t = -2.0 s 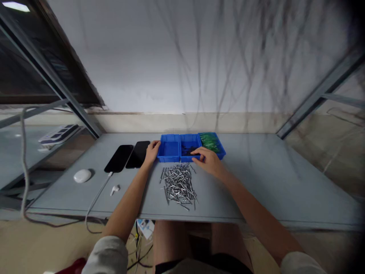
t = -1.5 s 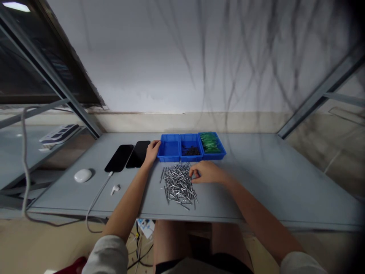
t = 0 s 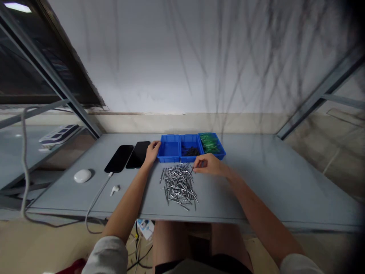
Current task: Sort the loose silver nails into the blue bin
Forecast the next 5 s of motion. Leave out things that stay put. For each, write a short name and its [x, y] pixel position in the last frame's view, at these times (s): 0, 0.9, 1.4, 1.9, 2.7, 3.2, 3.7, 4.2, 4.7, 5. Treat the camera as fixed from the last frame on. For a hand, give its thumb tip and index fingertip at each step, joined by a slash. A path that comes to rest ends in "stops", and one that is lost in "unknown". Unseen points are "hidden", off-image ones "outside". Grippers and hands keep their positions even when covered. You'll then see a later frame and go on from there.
blue bin for silver nails: [169, 149] [169, 149] [169, 149] [169, 149] [169, 149] [169, 149] [173, 149] [177, 148] stops
pile of silver nails: [179, 185] [179, 185] [179, 185] [179, 185] [179, 185] [179, 185] [176, 185] [173, 184] [175, 177] [178, 184]
dark screw: [193, 167] [199, 156] [201, 149] hidden hidden hidden hidden hidden hidden hidden
right hand: [194, 171]/[195, 169] [200, 158]/[201, 156] [201, 151]/[200, 150] [197, 155]/[192, 153] [192, 172]/[188, 171] [190, 179]/[186, 173] [181, 214]/[181, 178] [175, 212]/[174, 179] [161, 210]/[160, 189] [190, 188]/[188, 185]

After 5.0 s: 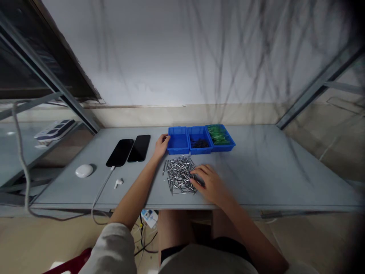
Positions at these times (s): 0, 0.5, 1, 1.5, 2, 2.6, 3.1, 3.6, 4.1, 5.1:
blue bin of dark screws: [199, 141] [201, 141] [202, 141] [203, 141] [202, 140] [202, 133] stops
silver nail: hidden [198, 182] [199, 181] [200, 178] [199, 154] [189, 140] hidden hidden hidden hidden
right hand: [192, 179]/[190, 176] [202, 185]/[201, 186] [203, 182]/[202, 184] [205, 178]/[205, 181] [204, 151]/[203, 153] [195, 138]/[194, 140] [190, 145]/[189, 146] [190, 156]/[188, 155] [191, 164]/[190, 165] [191, 153]/[191, 153]

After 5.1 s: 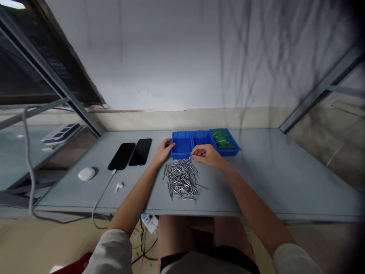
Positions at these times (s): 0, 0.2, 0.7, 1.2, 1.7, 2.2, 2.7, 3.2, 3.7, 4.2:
silver nail: [189, 158] [189, 153] [190, 144] [189, 151] hidden hidden hidden hidden hidden hidden
silver nail: hidden hidden hidden hidden hidden hidden [197, 167] [197, 163] [192, 154] [185, 149]
right hand: [192, 157]/[192, 157] [194, 152]/[195, 150] [197, 146]/[199, 146] [193, 152]/[190, 152] [196, 166]/[194, 165] [199, 174]/[200, 173] [203, 170]/[201, 172] [204, 164]/[202, 166] [198, 155]/[198, 156] [191, 150]/[190, 151]

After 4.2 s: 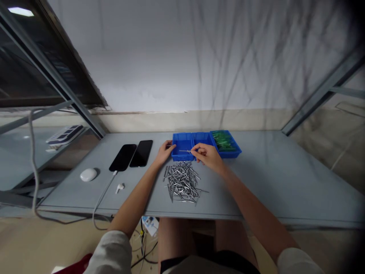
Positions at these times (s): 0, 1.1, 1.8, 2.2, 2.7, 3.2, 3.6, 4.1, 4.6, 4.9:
silver nail: hidden hidden hidden hidden [194, 163] [190, 157] [190, 149] [188, 153] hidden hidden
right hand: [191, 152]/[191, 153] [193, 157]/[191, 156] [194, 172]/[195, 172] [195, 170]/[196, 171] [199, 162]/[198, 164] [195, 154]/[195, 153] [195, 148]/[196, 147] [189, 154]/[189, 153] [194, 171]/[194, 169] [198, 177]/[198, 173]

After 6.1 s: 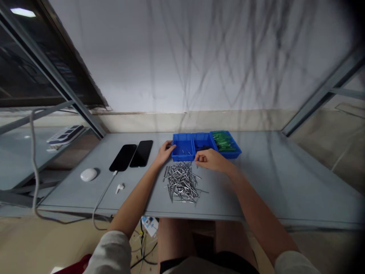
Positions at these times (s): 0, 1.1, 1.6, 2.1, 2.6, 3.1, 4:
silver nail: [197, 165] [186, 152] hidden hidden hidden hidden hidden
silver nail: [197, 176] [197, 176] [197, 176] [197, 176] [197, 174] [196, 172] [188, 148]
right hand: [197, 164]/[196, 164] [191, 153]/[191, 152] [190, 158]/[186, 155] [193, 167]/[192, 166] [202, 179]/[201, 175] [202, 175]/[200, 173] [190, 152]/[191, 152]

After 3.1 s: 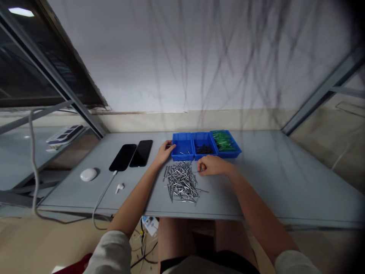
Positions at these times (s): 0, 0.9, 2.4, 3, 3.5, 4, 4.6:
pile of silver nails: [182, 181] [182, 181] [182, 181] [182, 181] [182, 181] [175, 175] [172, 172]
silver nail: [196, 172] [188, 148] hidden hidden hidden hidden hidden
silver nail: [203, 191] [203, 191] [203, 191] [203, 191] [198, 175] [193, 159] [191, 151]
right hand: [202, 175]/[200, 173] [190, 152]/[191, 152] [192, 173]/[192, 172] [200, 195]/[202, 189] [200, 188]/[201, 186] [193, 162]/[190, 158] [193, 149]/[192, 148]

